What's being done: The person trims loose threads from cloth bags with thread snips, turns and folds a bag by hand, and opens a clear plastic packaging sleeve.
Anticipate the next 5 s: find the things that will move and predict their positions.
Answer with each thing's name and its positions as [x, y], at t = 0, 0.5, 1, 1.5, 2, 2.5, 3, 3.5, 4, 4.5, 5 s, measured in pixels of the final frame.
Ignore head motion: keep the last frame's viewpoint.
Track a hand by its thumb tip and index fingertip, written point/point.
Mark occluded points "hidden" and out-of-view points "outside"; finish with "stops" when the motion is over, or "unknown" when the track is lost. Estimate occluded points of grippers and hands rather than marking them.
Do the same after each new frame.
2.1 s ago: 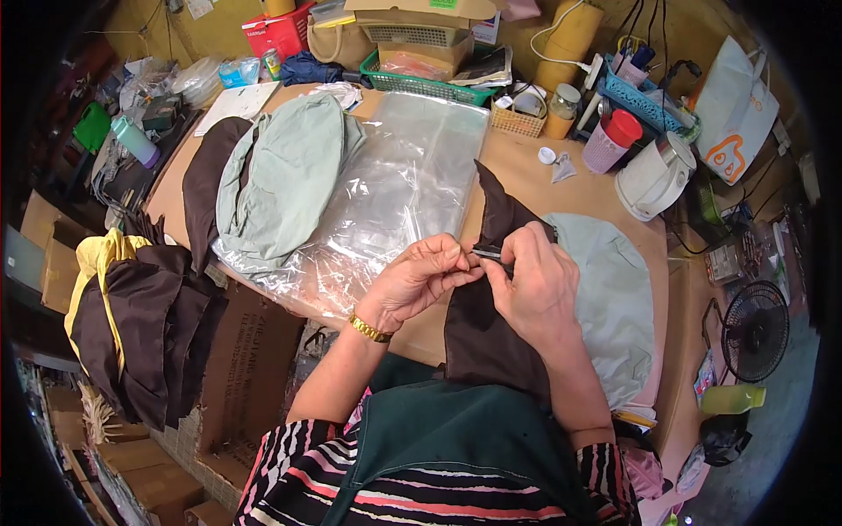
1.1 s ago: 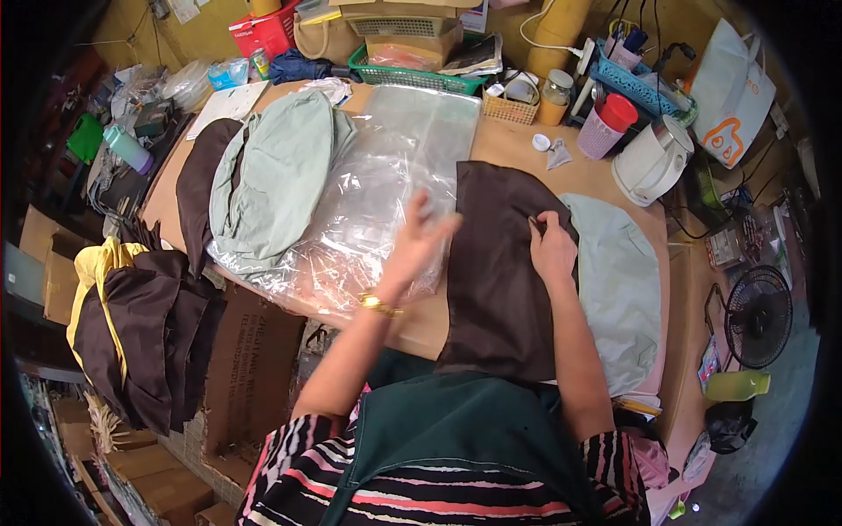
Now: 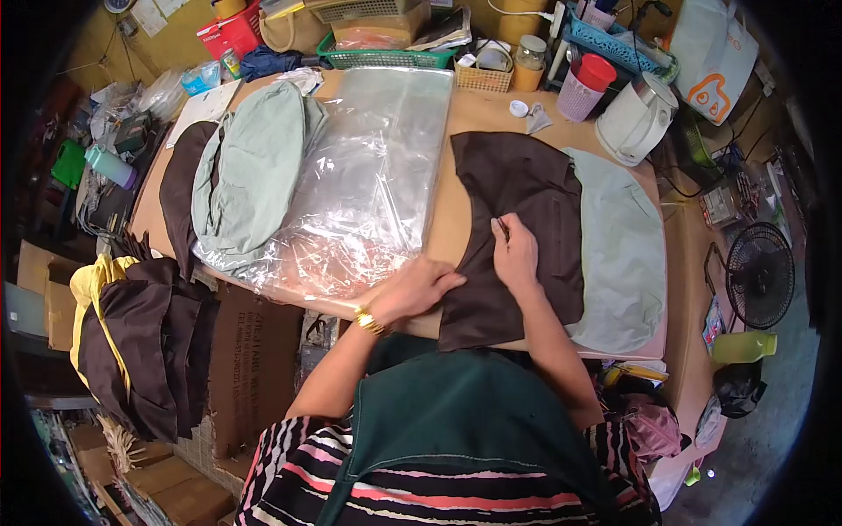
black thread snips: [503, 226] [532, 215] [517, 207] [455, 314] [500, 252] [510, 262] [462, 252] [465, 238] [508, 205] [462, 284] [519, 232]
left hand: [463, 278]/[444, 285] [465, 261]/[425, 210] [425, 303]/[428, 313] [421, 315]/[429, 325] [431, 303]/[427, 293] [437, 261]/[427, 285] [434, 256]/[427, 287] [436, 261]/[431, 289] [441, 289]/[440, 306] [434, 281]/[435, 300] [445, 243]/[441, 242]
right hand: [491, 227]/[498, 224] [523, 200]/[522, 213] [502, 207]/[515, 204] [458, 324]/[460, 306] [478, 262]/[490, 244] [494, 259]/[503, 254] [464, 260]/[469, 249] [469, 250]/[478, 241] [498, 212]/[511, 198] [462, 292]/[467, 275] [501, 234]/[517, 213]

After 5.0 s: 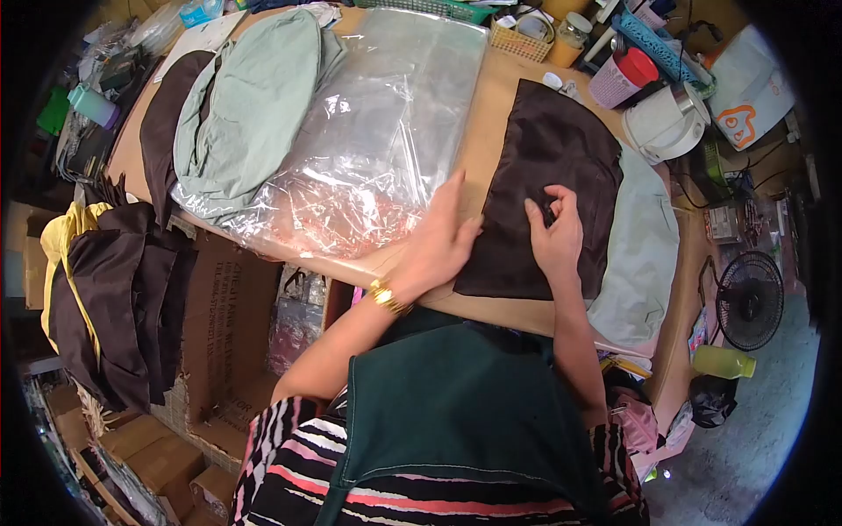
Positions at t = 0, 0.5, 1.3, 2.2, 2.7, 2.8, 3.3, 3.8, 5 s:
mint green cloth bag with brown lining: [585, 217] [591, 222] [585, 227] [602, 220] [599, 215] [591, 215] [602, 210] [570, 256] [583, 266]
black thread snips: [549, 210] [545, 200] [506, 273] [499, 262] [564, 240] [556, 236] [608, 232] hidden [609, 152]
left hand: [476, 210]/[469, 208] [382, 321]/[382, 307] [462, 271]/[450, 273] [471, 256]/[480, 267] [456, 316]/[439, 329] [454, 269]/[441, 271] [413, 353]/[421, 336] [513, 134]/[476, 131] [562, 227]/[550, 196]
right hand: [529, 209]/[549, 189] [542, 204]/[550, 193] [490, 273]/[496, 266] [511, 272]/[514, 254] [536, 232]/[554, 224] [533, 229]/[551, 222] [592, 222]/[585, 224] [560, 234]/[564, 236] [602, 158]/[604, 148]

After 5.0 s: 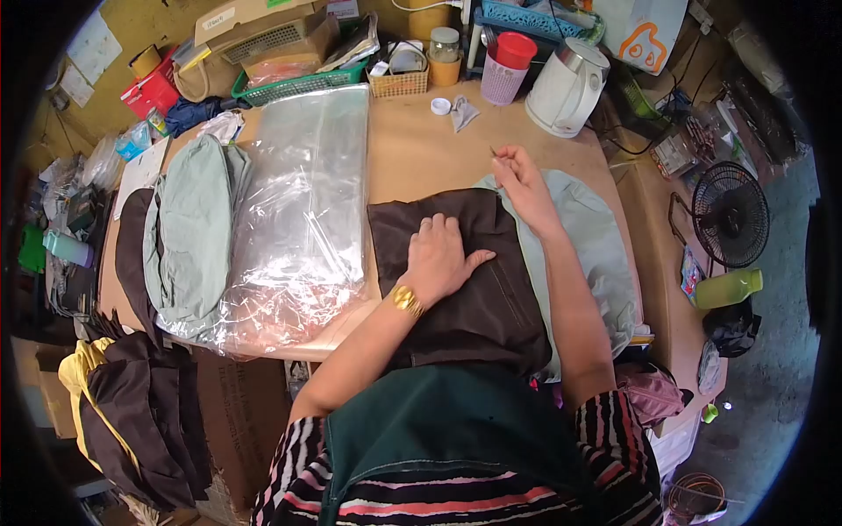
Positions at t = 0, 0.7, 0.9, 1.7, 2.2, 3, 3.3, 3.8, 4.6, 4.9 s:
mint green cloth bag with brown lining: [513, 276] [516, 289] [514, 292] [515, 268] [510, 274] [543, 213] [532, 197] [512, 176] [337, 247] [342, 247]
black thread snips: [497, 156] [515, 253] [509, 252] [529, 209] [504, 114] [613, 63] [635, 38] [580, 100] [520, 166] [536, 183]
left hand: [479, 249]/[456, 225] [475, 235]/[460, 242] [476, 233]/[469, 239] [425, 206]/[411, 189] [454, 235]/[450, 209] [333, 388]/[344, 373] [447, 261]/[449, 232] [429, 234]/[430, 193] [391, 362]/[415, 331] [403, 368]/[424, 328]
right hand: [490, 167]/[494, 154] [504, 265]/[512, 247] [499, 265]/[509, 246] [516, 212]/[529, 207] [469, 133]/[465, 124] [595, 51]/[579, 51] [611, 30]/[595, 27] outside [496, 168]/[511, 148] [494, 226]/[504, 206]

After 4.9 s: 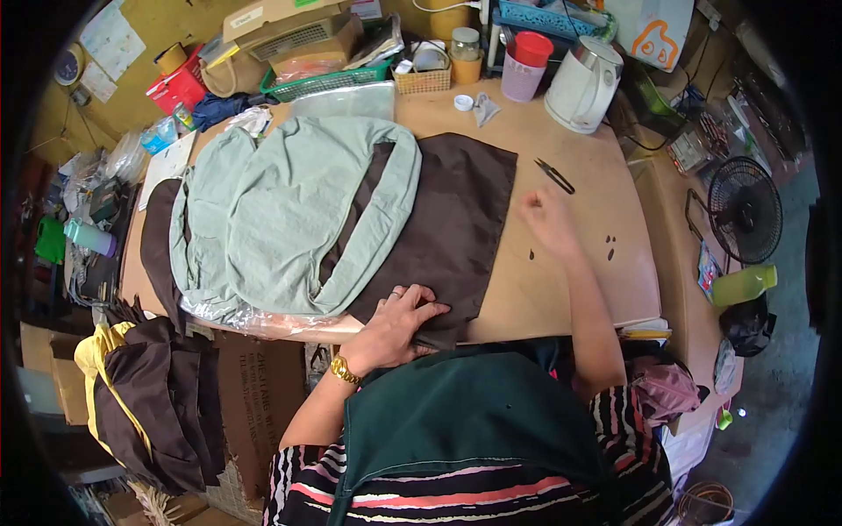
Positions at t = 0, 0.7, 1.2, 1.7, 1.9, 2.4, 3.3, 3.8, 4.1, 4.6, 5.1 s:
black thread snips: [554, 175] [554, 175] [554, 175] [554, 175] [556, 162] [496, 230] [535, 224] [498, 234] [498, 228] [490, 234] [509, 219]
left hand: [426, 349]/[448, 310] [483, 258]/[470, 213] [485, 271]/[463, 219] [500, 227]/[494, 227] [475, 212]/[474, 223] [452, 210]/[452, 206] [486, 227]/[481, 236] [470, 209]/[473, 228] [471, 207]/[473, 227] [469, 207]/[472, 227] [441, 195]/[455, 219]
right hand: [515, 215]/[525, 196] [481, 226]/[499, 223] [590, 331]/[592, 343] [565, 181]/[580, 167] [556, 166]/[564, 155] [479, 232]/[498, 240] [524, 214]/[521, 211] [493, 238]/[491, 227] [495, 231]/[493, 222] [488, 237]/[484, 229] [500, 222]/[498, 213]

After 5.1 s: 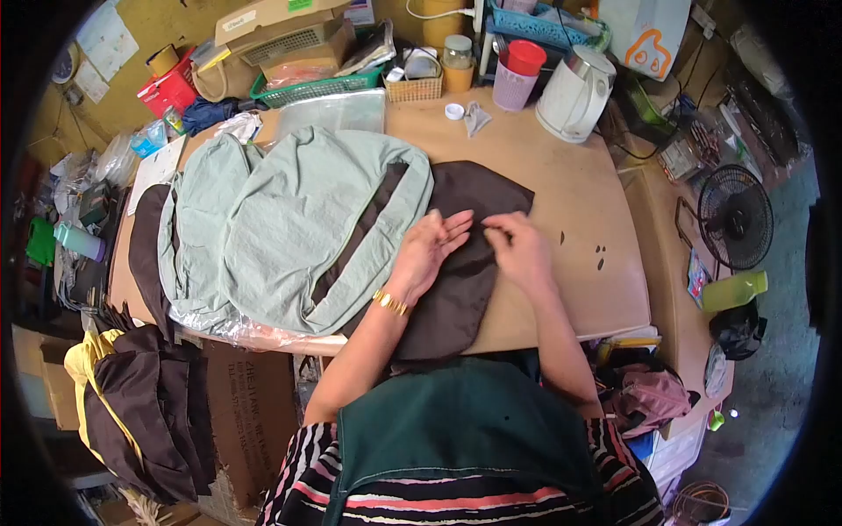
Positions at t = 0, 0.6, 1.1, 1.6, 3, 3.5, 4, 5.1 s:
mint green cloth bag with brown lining: [368, 237] [349, 247] [337, 256] [317, 223] [463, 153] [416, 261] [471, 295] [446, 219]
black thread snips: [500, 231] [541, 169] stops
left hand: [432, 207]/[446, 232] [332, 284]/[343, 258] [401, 281]/[403, 266] [375, 256]/[371, 240] [465, 301]/[472, 272] [372, 257]/[336, 217] [340, 309]/[346, 289] [433, 303]/[432, 269]
right hand: [490, 234]/[488, 225] [475, 246]/[487, 222] [440, 244]/[441, 216] [416, 301]/[426, 232] [445, 203]/[448, 185] [479, 296]/[490, 281] [573, 248]/[562, 210] [462, 318]/[462, 281]

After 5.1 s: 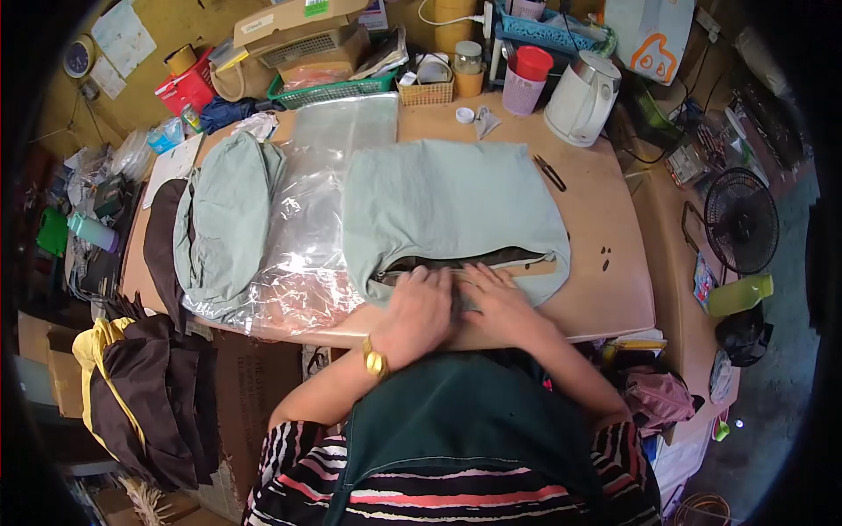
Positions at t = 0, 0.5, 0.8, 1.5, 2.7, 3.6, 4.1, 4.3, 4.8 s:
mint green cloth bag with brown lining: [454, 217] [454, 218] [452, 213] [471, 223] [466, 218] [468, 218] [463, 242] [459, 247] [457, 248]
left hand: [440, 297]/[439, 264] [465, 260]/[454, 257] [480, 222]/[478, 205] [425, 300]/[416, 301] [417, 298]/[403, 304] [443, 288]/[412, 289] [405, 319]/[383, 318] [387, 355]/[393, 322] [600, 489]/[655, 414]
right hand: [468, 313]/[468, 278] [449, 324]/[454, 283] [449, 320]/[453, 283] [433, 292]/[435, 286] [467, 268]/[469, 266] [459, 280]/[463, 279] [584, 249]/[589, 245] [575, 285]/[584, 276] [565, 268]/[572, 261]

